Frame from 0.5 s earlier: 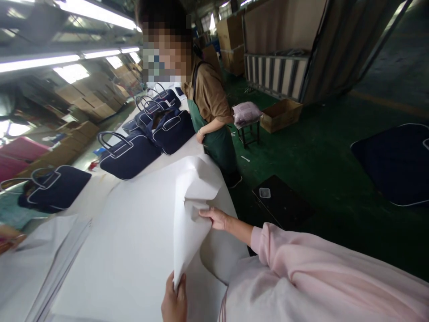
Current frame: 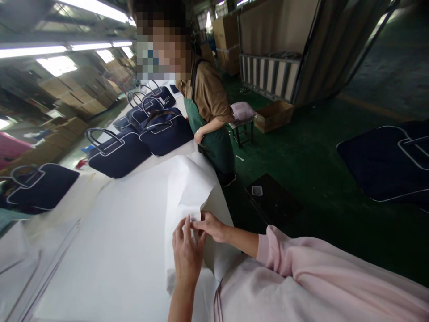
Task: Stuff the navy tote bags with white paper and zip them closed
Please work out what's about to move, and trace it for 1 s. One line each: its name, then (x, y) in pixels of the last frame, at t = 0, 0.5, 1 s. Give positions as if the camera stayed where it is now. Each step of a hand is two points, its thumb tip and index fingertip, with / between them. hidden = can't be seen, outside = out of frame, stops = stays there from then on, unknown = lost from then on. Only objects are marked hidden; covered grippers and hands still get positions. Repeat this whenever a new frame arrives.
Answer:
left hand: (202, 230)/(188, 217) (194, 222)/(194, 217) (184, 228)/(186, 221)
right hand: (189, 224)/(188, 221) (202, 213)/(195, 221) (195, 227)/(197, 228)

